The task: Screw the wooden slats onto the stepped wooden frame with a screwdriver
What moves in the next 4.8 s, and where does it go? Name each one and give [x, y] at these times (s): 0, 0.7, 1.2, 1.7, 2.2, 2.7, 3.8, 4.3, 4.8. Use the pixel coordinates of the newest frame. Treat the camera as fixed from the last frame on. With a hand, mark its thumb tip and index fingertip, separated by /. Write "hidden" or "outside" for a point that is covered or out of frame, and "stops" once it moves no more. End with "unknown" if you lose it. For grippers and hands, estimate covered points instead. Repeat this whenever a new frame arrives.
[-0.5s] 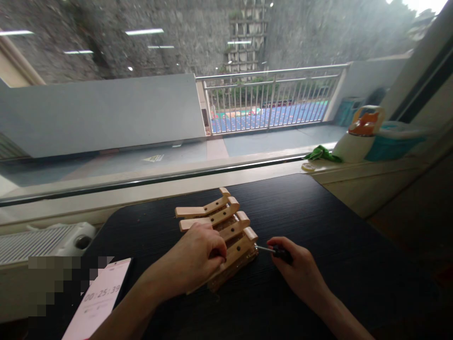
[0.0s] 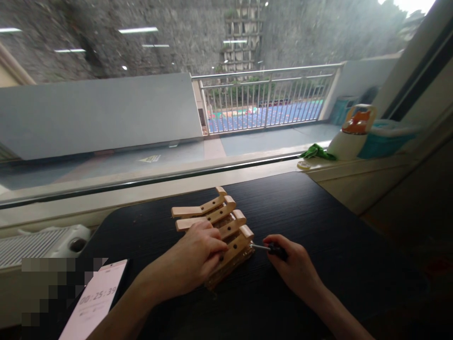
black-handled screwdriver: [271, 248] [270, 249] [268, 256] [244, 257] [241, 254] [236, 257] hidden hidden hidden
stepped wooden frame with slats: [216, 230] [216, 230] [215, 230] [214, 233] [213, 232] [213, 234] [210, 236] stops
curved wooden slat: [225, 254] [224, 255] [223, 256] [224, 258] [224, 257] [223, 257] [216, 266] stops
left hand: [225, 252]/[232, 266] [218, 254]/[225, 265] [221, 251]/[225, 261] [219, 258]/[218, 272] [219, 258]/[215, 271] [218, 258]/[220, 270] [217, 260]/[220, 267] [217, 261]/[217, 266] [217, 261]/[221, 262]
right hand: [271, 252]/[263, 244] [272, 253]/[263, 245] [277, 264]/[268, 252] [257, 262]/[244, 262] [254, 258]/[248, 267] [248, 259]/[239, 270] [221, 253]/[220, 271] unknown

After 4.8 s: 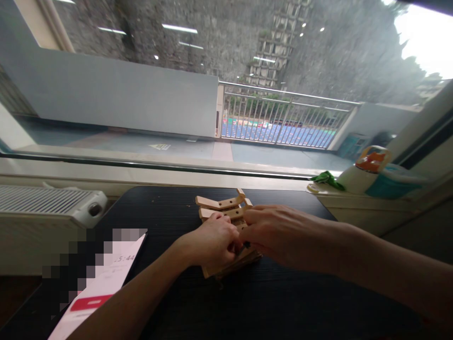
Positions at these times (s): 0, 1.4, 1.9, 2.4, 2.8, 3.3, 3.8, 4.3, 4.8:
black-handled screwdriver: hidden hidden [244, 239] [253, 238] [254, 239] [256, 245] [263, 254] [267, 256] [273, 260]
left hand: [236, 252]/[238, 254] [235, 251]/[235, 258] [236, 253]/[233, 256] [231, 250]/[230, 257] [233, 252]/[232, 260] [233, 251]/[237, 261] [236, 256]/[233, 266] [233, 255]/[234, 263] [222, 247]/[225, 247]

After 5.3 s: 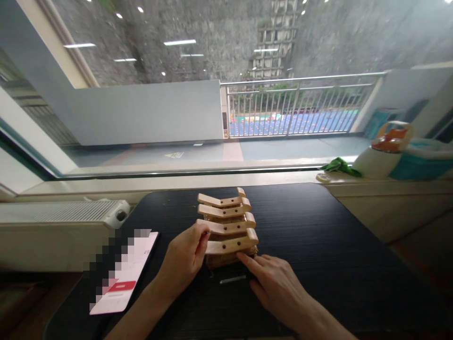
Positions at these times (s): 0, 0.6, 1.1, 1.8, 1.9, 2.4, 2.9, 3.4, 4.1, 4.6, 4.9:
black-handled screwdriver: [245, 277] [244, 278] [245, 277] [252, 286] [252, 286] [253, 282] [241, 244] [239, 243] [231, 241] [228, 240] [238, 240]
curved wooden slat: [228, 246] [228, 246] [228, 247] [230, 246] [230, 246] [230, 246] [228, 246] [227, 246] [219, 250] [219, 248] [223, 252]
left hand: [207, 237]/[210, 235] [211, 238]/[214, 239] [212, 239]/[215, 240] [222, 244]/[225, 250] [223, 244]/[225, 250] [225, 245]/[226, 251] [224, 246]/[226, 251] [223, 246]/[225, 253] [211, 264]/[213, 241] [216, 258]/[211, 237] [220, 260]/[219, 247]
right hand: [257, 281]/[237, 255] [257, 283]/[236, 255] [257, 279]/[236, 256] [267, 288]/[248, 273] [267, 289]/[248, 274] [266, 288]/[250, 273] [254, 245]/[251, 252] [249, 244]/[249, 254] [241, 235]/[240, 243] [234, 234]/[234, 239] [250, 239]/[252, 247]

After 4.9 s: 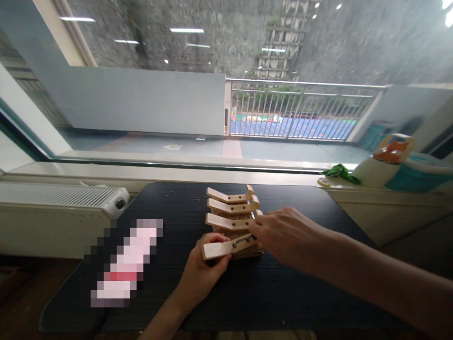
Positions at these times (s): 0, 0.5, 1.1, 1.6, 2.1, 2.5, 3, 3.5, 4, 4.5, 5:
black-handled screwdriver: [249, 235] [241, 235] [233, 235] [233, 232] [237, 231] [238, 234] [238, 238] [234, 242] [238, 241] [252, 239] [249, 239]
left hand: [228, 254]/[227, 242] [225, 251]/[221, 238] [225, 251]/[219, 236] [226, 251]/[220, 235] [225, 249]/[224, 241] [226, 251]/[226, 245] [223, 253]/[225, 243] stops

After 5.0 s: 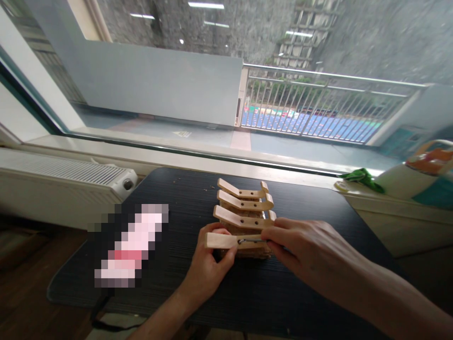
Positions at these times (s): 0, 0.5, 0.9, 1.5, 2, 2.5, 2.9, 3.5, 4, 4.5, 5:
black-handled screwdriver: [260, 240] [254, 240] [255, 239] [250, 240] [252, 239] [255, 237] [250, 238] [266, 243] [273, 231] [262, 244] [259, 245]
curved wooden slat: [236, 241] [235, 241] [236, 242] [236, 242] [236, 243] [244, 241] [239, 240] [251, 252] stops
left hand: [233, 245]/[230, 236] [232, 247]/[230, 236] [232, 248]/[230, 237] [231, 248]/[231, 238] [222, 247]/[213, 221] [237, 249]/[240, 242] [224, 250]/[239, 242] [241, 264]/[246, 263] [237, 265]/[246, 258] [241, 263]/[250, 250] [244, 262]/[247, 251]
right hand: [273, 243]/[276, 254] [268, 245]/[273, 258] [266, 241]/[267, 248] [263, 242]/[265, 250] [257, 237]/[264, 243] [258, 240]/[261, 242] [254, 236]/[257, 239] [274, 241]/[277, 247] [274, 241]/[269, 239] [260, 248]/[254, 251] [264, 252]/[256, 254]

